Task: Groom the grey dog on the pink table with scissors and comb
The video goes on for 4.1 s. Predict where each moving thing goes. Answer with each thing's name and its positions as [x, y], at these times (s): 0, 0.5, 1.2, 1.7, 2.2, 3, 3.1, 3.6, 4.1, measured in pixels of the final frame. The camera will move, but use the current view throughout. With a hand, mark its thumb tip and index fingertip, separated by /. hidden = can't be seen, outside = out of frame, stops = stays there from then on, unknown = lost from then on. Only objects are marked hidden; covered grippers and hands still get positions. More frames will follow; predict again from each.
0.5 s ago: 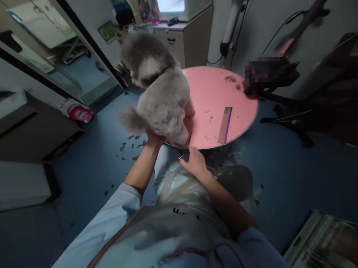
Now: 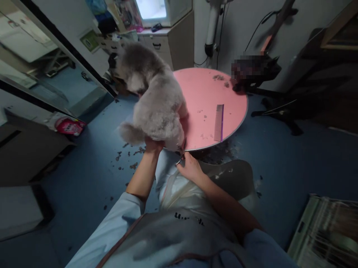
metal grooming scissors: [182, 155] [180, 145] [179, 146] [179, 140] [178, 137] [177, 136] [178, 137] [180, 128] [180, 121]
fluffy grey dog: [157, 104] [156, 98] [157, 98] [158, 97] [160, 97] [160, 99] [160, 99] [156, 101] [156, 101]
left hand: [142, 124]/[158, 118] [133, 121]/[153, 110] [137, 119]/[158, 114] [143, 117]/[158, 114] [151, 119]/[158, 113] [151, 118]/[158, 114] [150, 118]/[157, 114] [143, 119]/[151, 111] [138, 119]/[152, 110]
right hand: [179, 161]/[181, 155] [182, 156]/[181, 152] [176, 157]/[178, 151] [181, 152]/[180, 147] [184, 150]/[182, 144] [181, 149]/[180, 144] [181, 149]/[180, 144] [189, 139]/[185, 135] [186, 127]/[182, 123]

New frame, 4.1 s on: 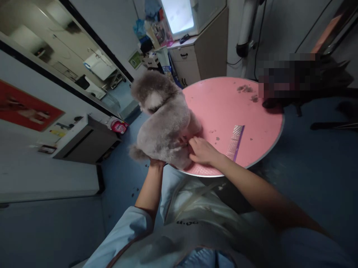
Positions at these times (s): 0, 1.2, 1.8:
metal grooming scissors: [187, 143] [186, 140] [191, 155]
right hand: [193, 150]/[190, 145] [191, 148]/[188, 143] [192, 166]/[191, 161]

